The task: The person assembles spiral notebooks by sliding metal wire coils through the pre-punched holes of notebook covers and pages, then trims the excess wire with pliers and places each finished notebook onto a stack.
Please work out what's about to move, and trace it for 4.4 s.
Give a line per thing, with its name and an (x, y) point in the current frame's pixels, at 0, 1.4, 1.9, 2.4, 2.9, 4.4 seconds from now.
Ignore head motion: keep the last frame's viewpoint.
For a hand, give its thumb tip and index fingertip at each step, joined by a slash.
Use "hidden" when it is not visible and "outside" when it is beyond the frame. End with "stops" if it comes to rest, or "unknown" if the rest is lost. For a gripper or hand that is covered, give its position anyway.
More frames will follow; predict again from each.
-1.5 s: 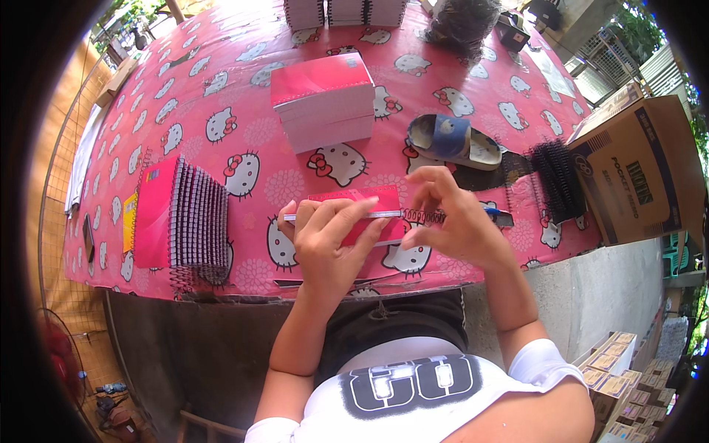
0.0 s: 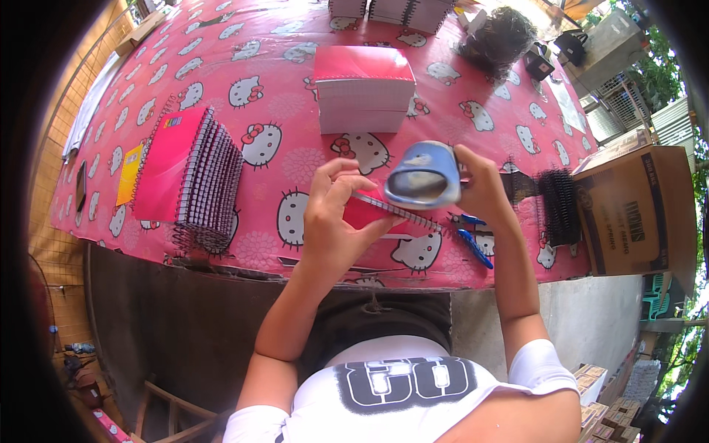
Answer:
blue slide sandal: (423, 177) (453, 135) stops
blue-handled pliers: (470, 235) (414, 261) (419, 263) (440, 249) (464, 233) (464, 233)
pink notebook: (382, 214) (366, 204) (361, 205) (174, 157) (167, 166) (164, 162)
pink notebook: (382, 231) (382, 231) (382, 231) (382, 231) (382, 231) (374, 207)
black wire coil: (405, 215) (393, 201) (365, 193) (151, 144) (143, 155) (141, 152)
left hand: (391, 216)/(372, 184) (386, 238)/(378, 230) (345, 230)/(323, 243) (123, 192)/(131, 178) (113, 201)/(139, 178) (342, 194)/(326, 151)
right hand: (442, 183)/(445, 161) (420, 285)/(423, 240) (432, 276)/(422, 252) (268, 209)/(261, 140) (209, 67)/(204, 98) (396, 221)/(392, 187)

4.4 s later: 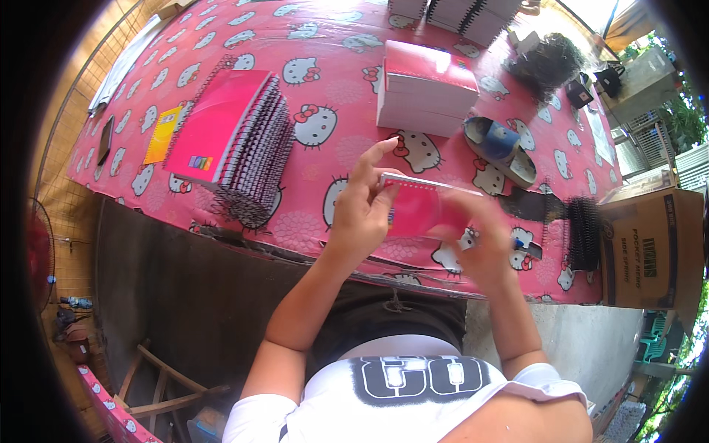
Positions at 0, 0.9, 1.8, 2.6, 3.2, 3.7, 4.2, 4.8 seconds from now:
blue slide sandal: (500, 150) (500, 150) (500, 150) (500, 150) (499, 210) (531, 198) (457, 174) (509, 173)
blue-handled pliers: (523, 247) (523, 247) (523, 247) (523, 247) (523, 247) (523, 247) (523, 247) (490, 248)
pink notebook: (427, 206) (444, 204) (435, 205) (426, 208) (446, 214) (438, 212) (436, 211) (424, 199)
black wire coil: hidden (551, 197) (486, 224) (458, 224) (468, 229) (459, 216) (448, 212) (447, 204)
left hand: (396, 188)/(387, 143) (450, 221)/(451, 213) (455, 225)/(450, 211) (444, 227)/(449, 212) (453, 231)/(448, 211) (429, 210)/(421, 184) (406, 207)/(406, 184) (426, 238)/(432, 232)
right hand: (445, 223)/(451, 189) (547, 199)/(554, 190) (477, 228)/(488, 210) (460, 221)/(468, 218) (513, 208)/(515, 198) (496, 199)/(498, 183) (480, 179)/(484, 161) (479, 270)/(496, 235)

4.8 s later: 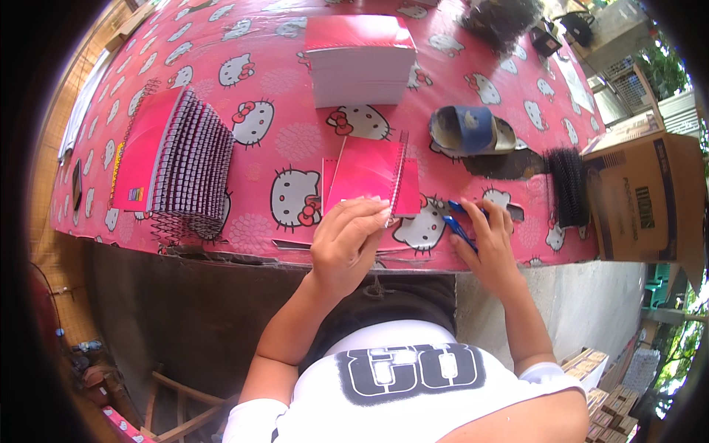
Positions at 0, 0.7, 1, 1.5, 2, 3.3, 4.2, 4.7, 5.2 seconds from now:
blue slide sandal: (472, 131) (472, 131) (472, 131) (472, 131) (472, 131) (472, 131) (472, 131) (472, 131) (475, 114)
blue-handled pliers: (455, 218) (421, 237) (446, 227) (478, 213) stops
pink notebook: (367, 177) (371, 177) (369, 202) (151, 151) (144, 149) stops
pink notebook: (407, 190) (407, 190) (407, 190) (407, 190) (374, 177) (369, 175) (376, 174) (374, 173) (383, 179)
black wire coil: (398, 177) (394, 176) (402, 190) (178, 168) (165, 148) stops
black wire coil: hidden hidden hidden hidden hidden (528, 170) (458, 185) (444, 189) (451, 197)
left hand: (382, 218)/(384, 211) (368, 214)/(375, 210) (383, 225)/(392, 206) (92, 199)/(116, 170) (227, 229)/(189, 202) (389, 186)/(389, 173) (411, 189)/(402, 173) (403, 190)/(397, 170) (413, 201)/(401, 180)
right hand: (455, 240)/(467, 201) (439, 253)/(427, 228) (417, 225)/(405, 183) (166, 99)/(172, 83) (357, 220)/(334, 204) (510, 162)/(518, 156) (444, 194)/(443, 178) (430, 196)/(436, 176) (491, 150)/(495, 129)

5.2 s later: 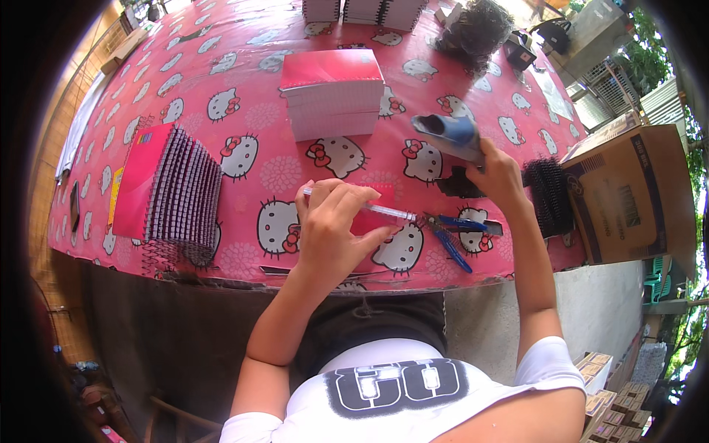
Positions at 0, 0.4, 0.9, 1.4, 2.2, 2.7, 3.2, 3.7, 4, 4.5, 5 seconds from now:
blue slide sandal: (450, 136) (423, 190) (411, 157) (467, 141) (454, 158) stops
blue-handled pliers: (449, 233) (449, 233) (449, 233) (449, 233) (393, 263) (375, 277) (449, 220) (475, 229) stops
pink notebook: (360, 206) (365, 207) (362, 208) (371, 206) (339, 207) (348, 220) (142, 168) (138, 178) stops
pink notebook: (366, 224) (366, 224) (366, 224) (366, 224) (366, 224) (366, 224) (366, 224) (346, 215) (336, 226) (349, 225) (356, 216)
black wire coil: (427, 219) (412, 222) (387, 210) (378, 194) (358, 210) (359, 216) (115, 154) (118, 169) stops
left hand: (389, 225)/(375, 207) (387, 227)/(369, 205) (351, 206)/(334, 187) (336, 212)/(326, 188) (360, 240)/(345, 236) (356, 243)/(341, 240) (105, 192)/(108, 201) (96, 255)/(84, 238) (316, 212)/(292, 169) (340, 245)/(339, 211) (364, 220)/(367, 212)
right hand: (467, 170)/(470, 148) (432, 191)/(432, 164) (408, 173)/(412, 154) (476, 165)/(486, 143) (401, 277)/(400, 242) (391, 275)/(376, 268) (450, 229)/(457, 202) (381, 219)/(377, 182) (377, 226)/(382, 197) (364, 237)/(373, 223) (533, 181)/(542, 178)

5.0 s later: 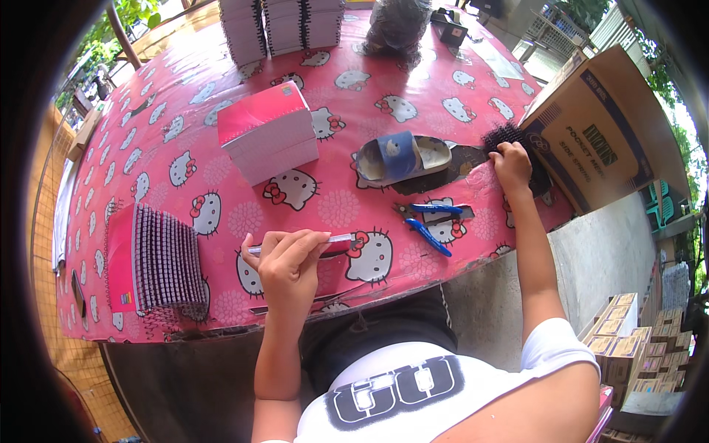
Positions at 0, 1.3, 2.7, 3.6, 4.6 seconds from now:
blue slide sandal: (403, 157) (403, 157) (403, 157) (390, 206) (321, 207)
pink notebook: (305, 244) (300, 239) (302, 245) (321, 241) (328, 243)
black wire coil: (504, 146) (371, 226) (345, 236) (358, 239) (355, 234)
left hand: (325, 242)/(325, 234) (336, 239)/(328, 228) (335, 246)/(330, 239) (357, 246)/(335, 213) (295, 250)/(283, 228)
right hand: (494, 151)/(502, 146) (361, 230)/(354, 220) (347, 232)/(351, 231) (396, 197)/(386, 177) (363, 193)/(351, 169)

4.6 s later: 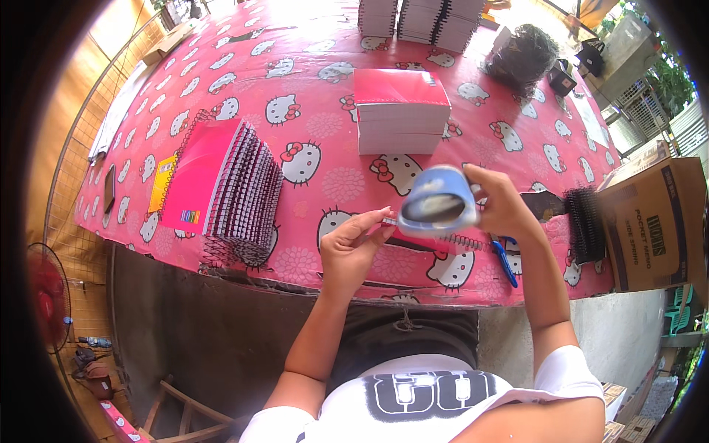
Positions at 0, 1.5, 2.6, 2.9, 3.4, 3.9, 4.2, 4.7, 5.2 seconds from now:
blue slide sandal: (439, 203) (513, 178) stops
pink notebook: (421, 237) (405, 209) (196, 175) stops
black wire coil: (449, 238) (415, 210) (219, 175) stops
bundle of unbound pink notebooks: (401, 100) (401, 100) (401, 100) (411, 96) (427, 101) (429, 101) (457, 102) (427, 208) (429, 229)
left hand: (387, 232)/(386, 207) (409, 243)/(400, 236) (302, 171)/(320, 131) (371, 85)/(365, 90) (375, 101)/(374, 97) (369, 107)/(371, 99) (373, 103)/(364, 96) (412, 235)/(379, 158) (426, 271)/(378, 177)
right hand: (468, 203)/(467, 178) (491, 263)/(498, 236) (476, 63)/(463, 82) (442, 60)/(434, 88) (448, 72)/(439, 89) (446, 79)/(441, 89) (483, 89)/(473, 94) (442, 237)/(470, 170) (432, 274)/(472, 184)

